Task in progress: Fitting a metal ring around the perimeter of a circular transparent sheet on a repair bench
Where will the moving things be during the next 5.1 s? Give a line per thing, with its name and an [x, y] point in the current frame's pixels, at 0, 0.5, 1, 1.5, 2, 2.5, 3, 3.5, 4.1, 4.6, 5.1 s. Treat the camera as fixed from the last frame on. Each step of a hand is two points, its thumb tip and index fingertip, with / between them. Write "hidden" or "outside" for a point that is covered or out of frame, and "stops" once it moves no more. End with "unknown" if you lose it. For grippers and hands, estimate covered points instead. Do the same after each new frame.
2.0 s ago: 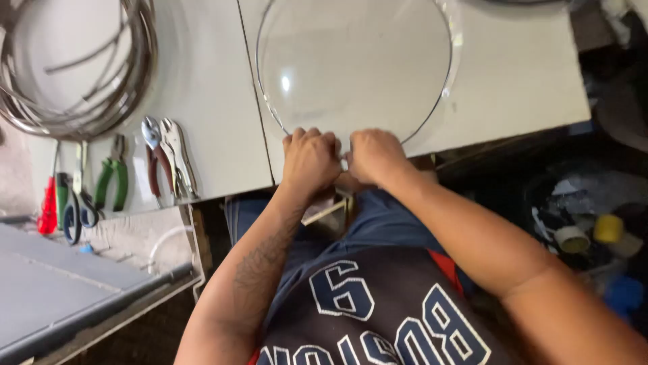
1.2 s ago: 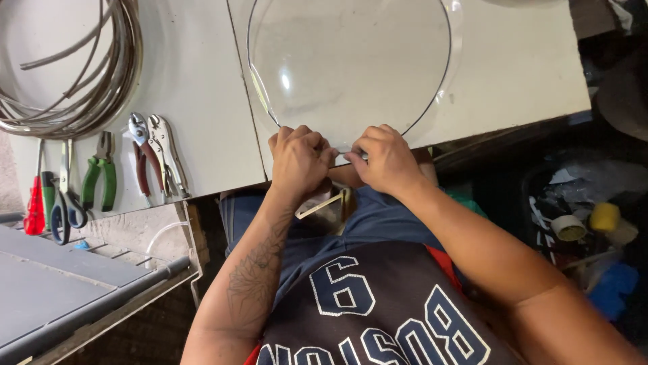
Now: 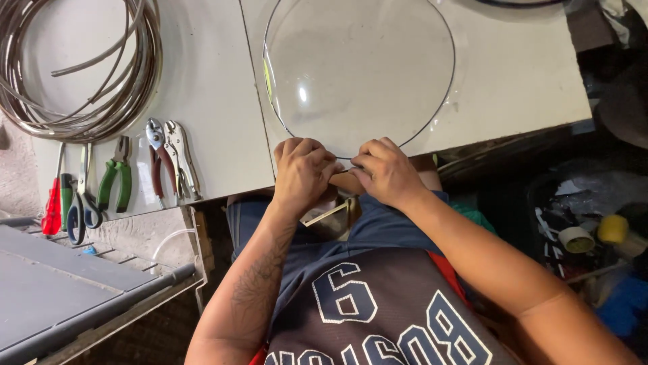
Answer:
left hand: [339, 166]/[331, 162] [337, 157]/[327, 155] [326, 159]/[320, 155] [345, 160]/[338, 158] [343, 157]/[336, 156] [327, 152]/[324, 150] [347, 151]/[338, 153] [345, 148]/[335, 148] [347, 157]/[339, 153] [348, 150]/[338, 149] [340, 150]/[335, 145]
right hand: [353, 172]/[355, 165] [351, 158]/[358, 158] [351, 169]/[354, 159] [363, 164]/[366, 159] [359, 155]/[371, 156] [357, 165]/[360, 154] [361, 157]/[367, 155] [356, 150]/[366, 151] [362, 163]/[366, 153] [364, 148]/[370, 148] [358, 151]/[363, 146]

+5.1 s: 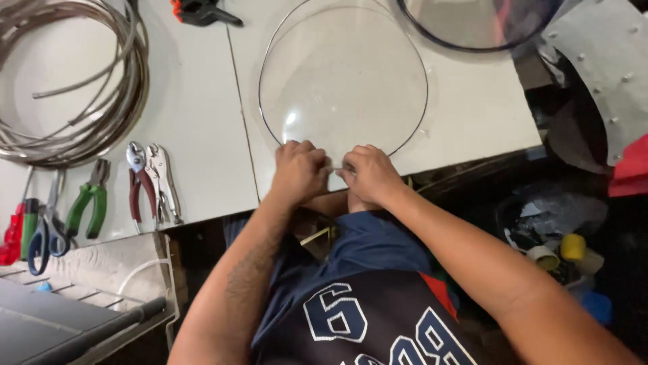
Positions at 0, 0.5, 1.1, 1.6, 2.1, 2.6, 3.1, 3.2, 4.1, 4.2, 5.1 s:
left hand: [327, 172]/[322, 168] [336, 174]/[330, 174] [336, 172]/[327, 172] [328, 173]/[321, 171] [339, 173]/[333, 173] [338, 169]/[329, 168] [328, 174]/[322, 171] [337, 179]/[331, 172] [339, 166]/[333, 167] [338, 167]/[334, 167] [337, 173]/[327, 173]
right hand: [343, 173]/[348, 169] [352, 183]/[356, 173] [351, 167]/[355, 170] [345, 177]/[348, 173] [355, 180]/[357, 172] [352, 168]/[359, 171] [356, 181]/[358, 172] [356, 180]/[358, 170] [356, 170]/[365, 161] [357, 171]/[365, 159] [357, 171]/[363, 172]

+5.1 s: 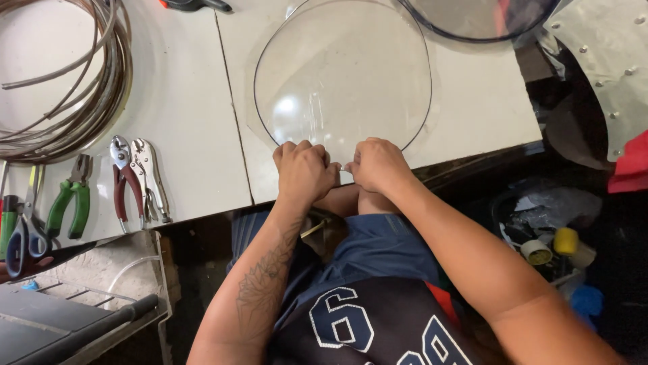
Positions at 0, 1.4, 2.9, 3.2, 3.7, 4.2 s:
thin metal ring: [343, 81] [332, 86] [326, 87] [325, 82] [317, 83] [315, 85]
circular transparent sheet: [342, 83] [332, 88] [326, 88] [325, 84] [317, 83] [316, 85]
right hand: [353, 166]/[359, 167] [351, 176]/[361, 175] [344, 171]/[354, 171] [342, 174]/[344, 172] [339, 167]/[350, 166] [341, 165]/[345, 164]

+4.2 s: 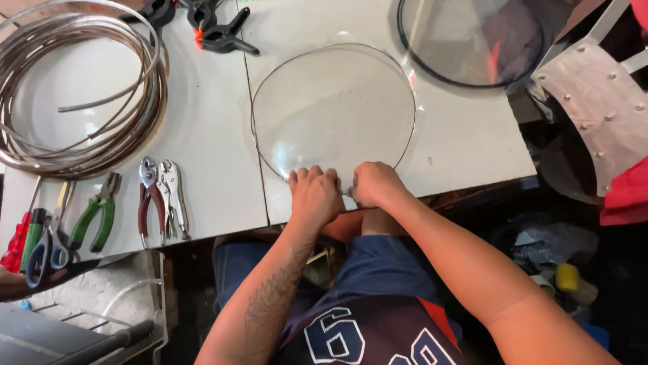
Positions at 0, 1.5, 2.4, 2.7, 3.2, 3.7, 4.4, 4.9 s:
left hand: [337, 192]/[332, 188] [334, 189]/[335, 190] [339, 185]/[330, 184] [329, 180]/[323, 181] [330, 192]/[327, 190] [341, 184]/[335, 185] [340, 181]/[335, 177] [343, 187]/[339, 186]
right hand: [353, 190]/[357, 189] [345, 194]/[350, 188] [352, 185]/[359, 185] [349, 182]/[355, 182] [361, 193]/[365, 188] [356, 189]/[358, 185] [354, 179]/[358, 180] [370, 186]/[372, 181]

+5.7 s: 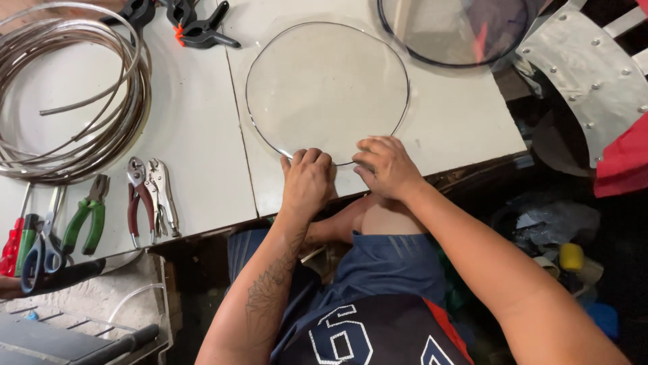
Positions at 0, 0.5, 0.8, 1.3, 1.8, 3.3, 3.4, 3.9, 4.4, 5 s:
left hand: [331, 168]/[327, 168] [343, 164]/[335, 166] [344, 161]/[332, 161] [343, 164]/[335, 161] [328, 183]/[326, 176] [336, 170]/[338, 173] [338, 172]/[336, 173] [340, 184]/[335, 178] [341, 181]/[332, 180] [336, 178]/[331, 174]
right hand: [354, 170]/[355, 160] [353, 166]/[356, 160] [355, 160]/[359, 158] [352, 161]/[360, 159] [365, 179]/[367, 174] [543, 266]/[542, 243] [508, 195]/[522, 214] [353, 179]/[355, 172] stops

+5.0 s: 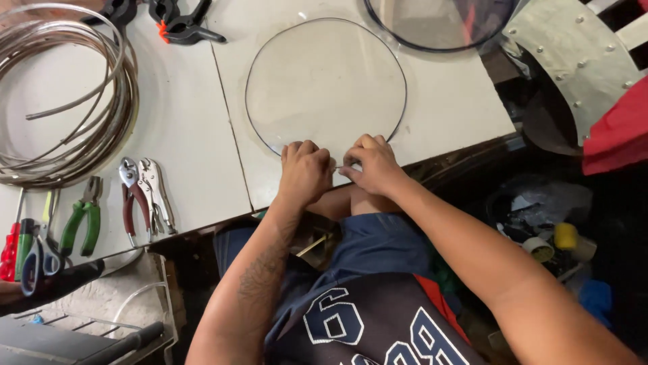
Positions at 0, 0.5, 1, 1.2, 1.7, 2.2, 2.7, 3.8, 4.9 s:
right hand: [345, 172]/[350, 169] [353, 175]/[356, 170] [350, 169]/[357, 168] [351, 168]/[355, 168] [364, 176]/[366, 171] [353, 169]/[358, 165] [348, 163]/[354, 162] [346, 167]/[352, 167] [351, 181]/[351, 173]

